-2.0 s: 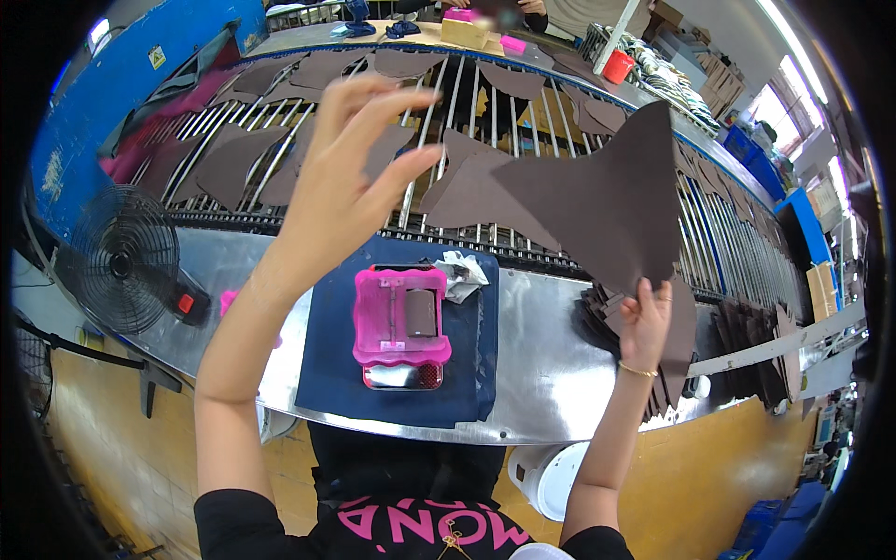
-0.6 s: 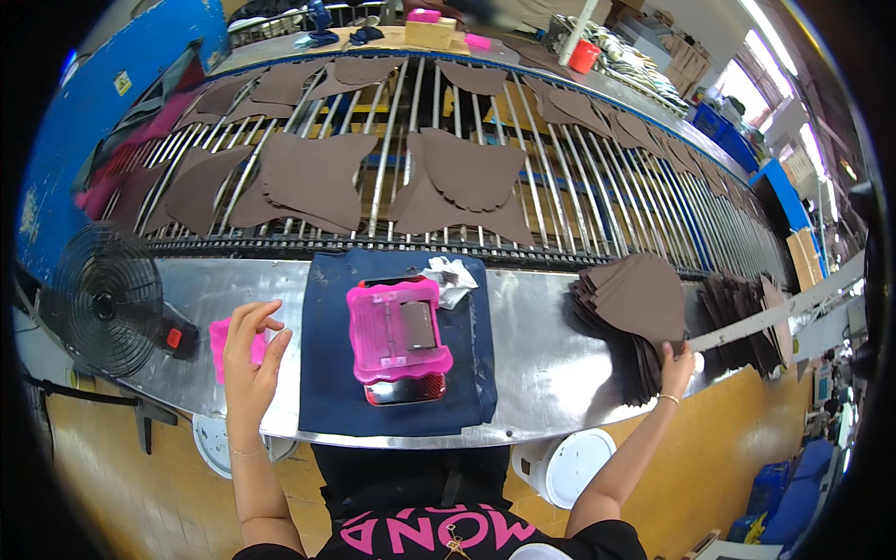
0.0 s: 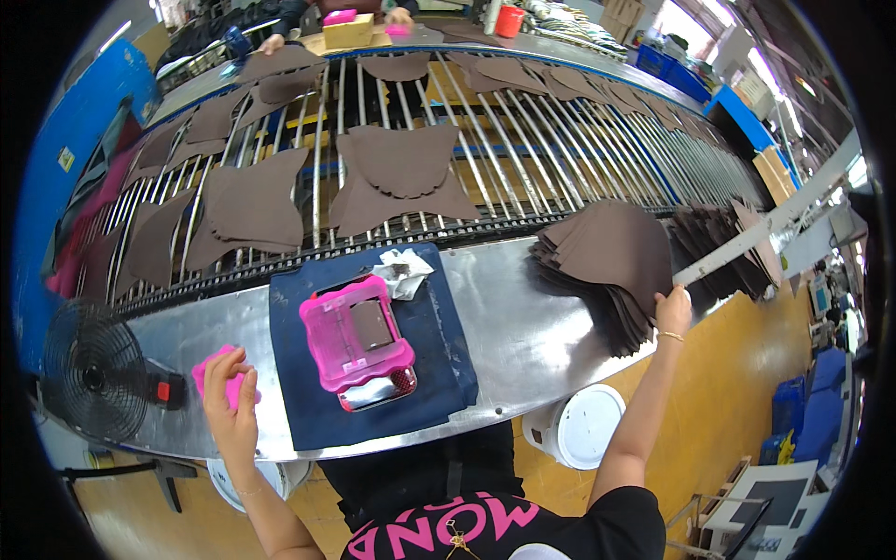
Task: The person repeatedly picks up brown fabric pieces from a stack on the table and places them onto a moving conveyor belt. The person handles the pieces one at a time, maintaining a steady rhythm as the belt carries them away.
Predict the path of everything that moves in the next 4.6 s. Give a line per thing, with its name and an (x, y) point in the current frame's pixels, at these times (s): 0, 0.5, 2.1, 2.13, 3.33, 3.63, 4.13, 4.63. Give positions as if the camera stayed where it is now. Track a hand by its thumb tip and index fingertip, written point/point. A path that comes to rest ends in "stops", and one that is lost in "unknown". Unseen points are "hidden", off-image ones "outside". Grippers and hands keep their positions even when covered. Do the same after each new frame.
brown fabric piece: (619, 249) (495, 153) (493, 269) (494, 270) (374, 129) (375, 171) (392, 173) (383, 176)
left hand: (252, 375)/(243, 354) (293, 339)/(255, 278) (324, 338)/(321, 330) (335, 336)/(331, 329) (301, 150)/(303, 143) (321, 188)/(317, 182) (343, 186)/(337, 182) (288, 225)/(293, 220)
right hand: (657, 292)/(671, 285) (600, 269)/(597, 276) (528, 302)/(529, 293) (541, 295)/(542, 287) (546, 331)/(554, 313) (538, 332)/(541, 316) stops

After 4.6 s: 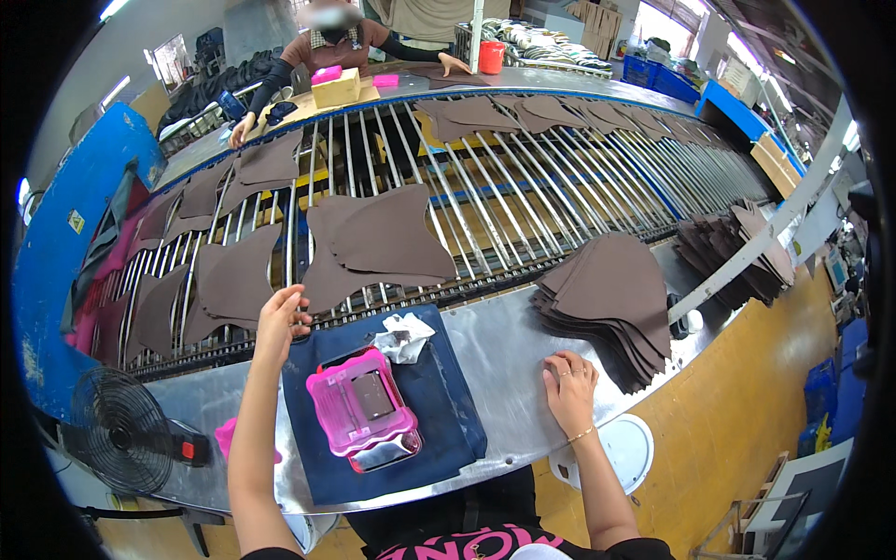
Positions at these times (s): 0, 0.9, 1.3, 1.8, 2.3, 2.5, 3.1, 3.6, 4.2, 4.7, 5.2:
brown fabric piece: (616, 286) (616, 286) (616, 288) (430, 262) (252, 281) (245, 301) (402, 361) (453, 383) (487, 217) (420, 238) (420, 238)
left hand: (296, 294)/(301, 288) (276, 409)/(281, 400) (276, 414)/(280, 405) (293, 398)/(277, 360) (177, 427)/(183, 419) (169, 432)/(172, 425) (299, 417)/(298, 412) (397, 396)/(390, 386) (289, 426)/(274, 398) (246, 457)/(230, 435) (286, 436)/(276, 414)
right hand: (548, 376)/(550, 363) (648, 306)/(670, 304) (658, 312)/(674, 298) (574, 297)/(579, 290) (374, 376)/(368, 341) (358, 378)/(352, 362) (492, 363)/(490, 356) (605, 336)/(607, 340) (524, 261)/(537, 243) (473, 240)/(469, 234) (645, 287)/(655, 279)

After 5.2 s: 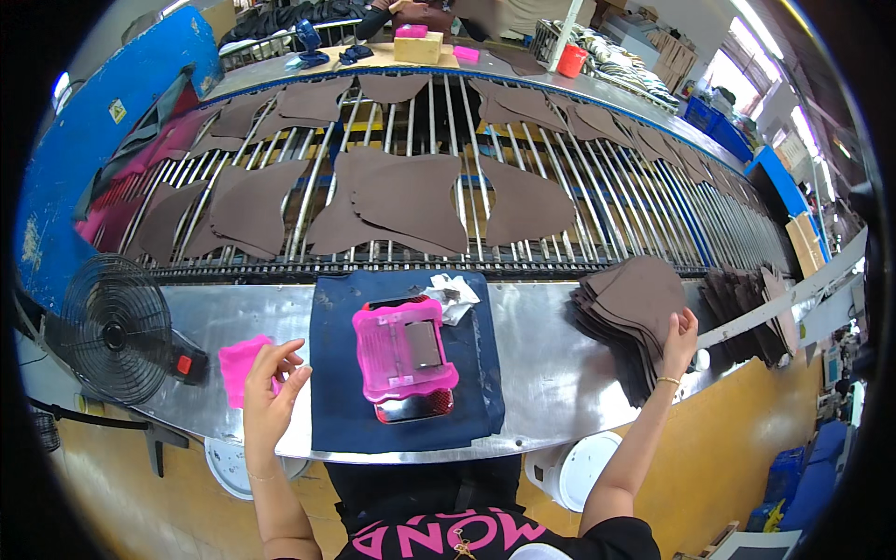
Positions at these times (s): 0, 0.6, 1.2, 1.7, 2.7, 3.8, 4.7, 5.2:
brown fabric piece: (643, 295) (644, 296) (618, 215) (389, 207) (381, 290) (642, 227) (513, 211) (503, 215)
left hand: (309, 370)/(302, 345) (312, 382)/(303, 357) (376, 375)/(363, 331) (276, 354)/(278, 331) (268, 349)/(269, 355) (426, 311)/(417, 269) (269, 376)/(260, 353) (268, 381)/(261, 361)
right hand: (669, 314)/(679, 310) (671, 338)/(695, 339) (667, 313)/(660, 313) (509, 331)/(503, 311) (475, 337)/(471, 328) (686, 291)/(679, 282) (561, 223)/(565, 216) (649, 300)/(658, 288)

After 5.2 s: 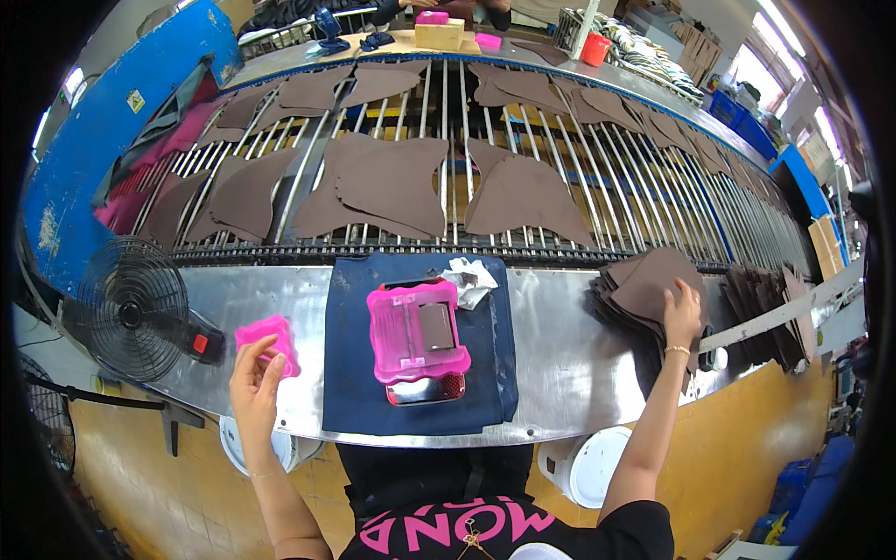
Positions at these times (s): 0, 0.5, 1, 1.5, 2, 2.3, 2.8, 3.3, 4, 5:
brown fabric piece: (655, 286) (663, 297) (482, 329) (326, 183) (369, 216) (479, 309) (628, 274) (602, 213) (510, 157) (482, 174)
left hand: (282, 358)/(276, 338) (316, 354)/(311, 334) (373, 349)/(350, 295) (206, 324)/(214, 317) (255, 329)/(259, 325) (343, 335)/(341, 327) (471, 316)/(461, 310) (556, 110)/(560, 89) (293, 307)/(277, 267) (316, 326)/(312, 304)
right hand: (669, 293)/(679, 281) (697, 338)/(713, 333) (683, 296)/(672, 296) (440, 312)/(443, 299) (475, 307)/(478, 301) (545, 333)/(542, 330) (682, 333)/(680, 339) (652, 263)/(658, 270) (523, 193)/(527, 188) (681, 342)/(695, 346)

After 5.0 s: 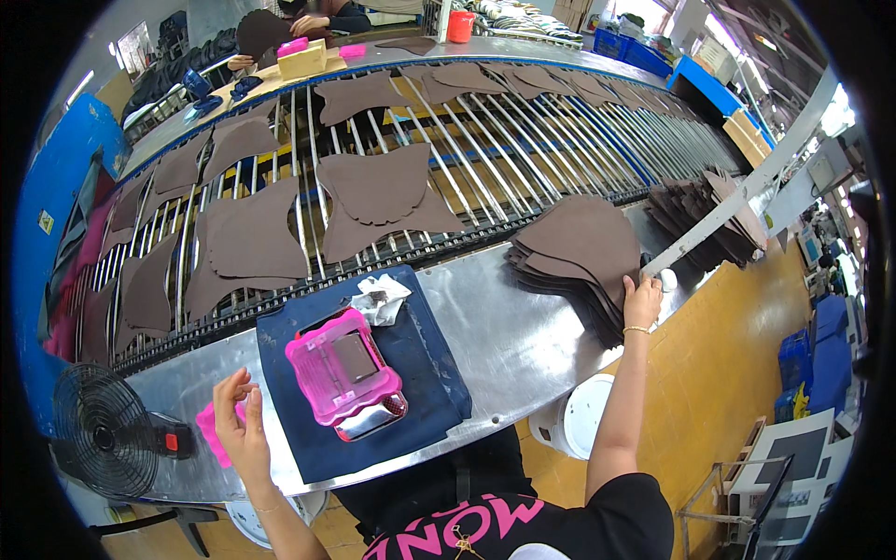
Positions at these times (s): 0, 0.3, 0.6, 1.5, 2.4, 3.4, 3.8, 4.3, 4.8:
brown fabric piece: (588, 241) (588, 240) (588, 239) (589, 218) (227, 242) (549, 246) (527, 240) (356, 188) (370, 201)
left hand: (255, 392)/(245, 372) (245, 408)/(234, 389) (255, 409)/(245, 391) (263, 404)/(251, 385) (142, 422)/(145, 411) (410, 354)/(399, 336) (488, 187)/(478, 194) (321, 210)/(323, 198) (336, 208)/(334, 210)
right hand: (624, 278)/(641, 277) (615, 273)/(632, 271) (615, 270)/(637, 271) (641, 258)/(648, 238) (348, 344)/(343, 322) (610, 301)/(609, 291) (634, 301)/(630, 291) (538, 362)/(535, 355) (540, 364)/(537, 357)

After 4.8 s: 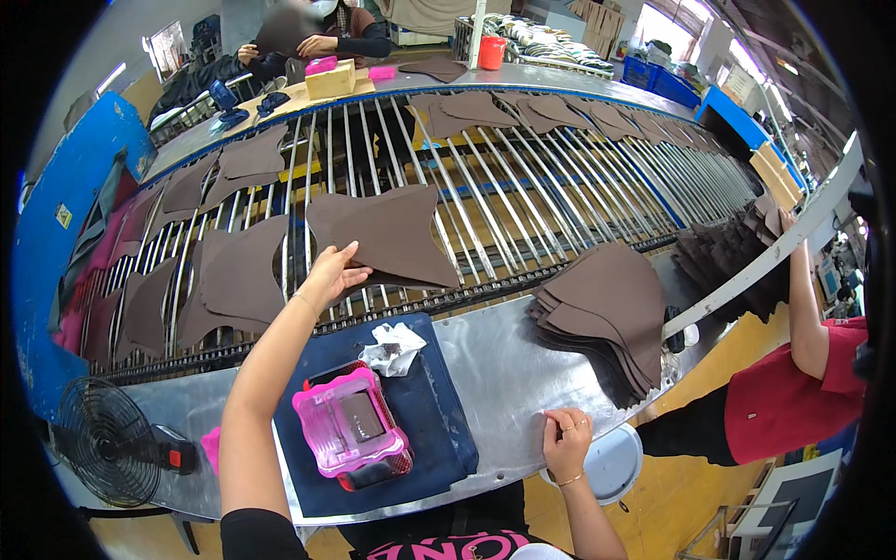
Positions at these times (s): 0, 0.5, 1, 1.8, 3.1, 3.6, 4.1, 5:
brown fabric piece: (392, 234) (368, 244) stops
brown fabric piece: (612, 291) (612, 291) (611, 292) (342, 263) (545, 361) (541, 206) (471, 220) (471, 220)
left hand: (355, 244)/(353, 245) (277, 304)/(280, 288) (229, 394)/(234, 380) (227, 390)/(235, 364) (387, 399)/(378, 393) (318, 420)/(313, 402) (248, 463)/(245, 452) (285, 450)/(282, 439)
right hand: (552, 420)/(549, 414) (557, 408)/(554, 402) (636, 336)/(658, 335) (499, 375)/(483, 354) (597, 370)/(604, 372) (551, 291)/(554, 266) (472, 237)/(472, 230) (637, 348)/(657, 345)

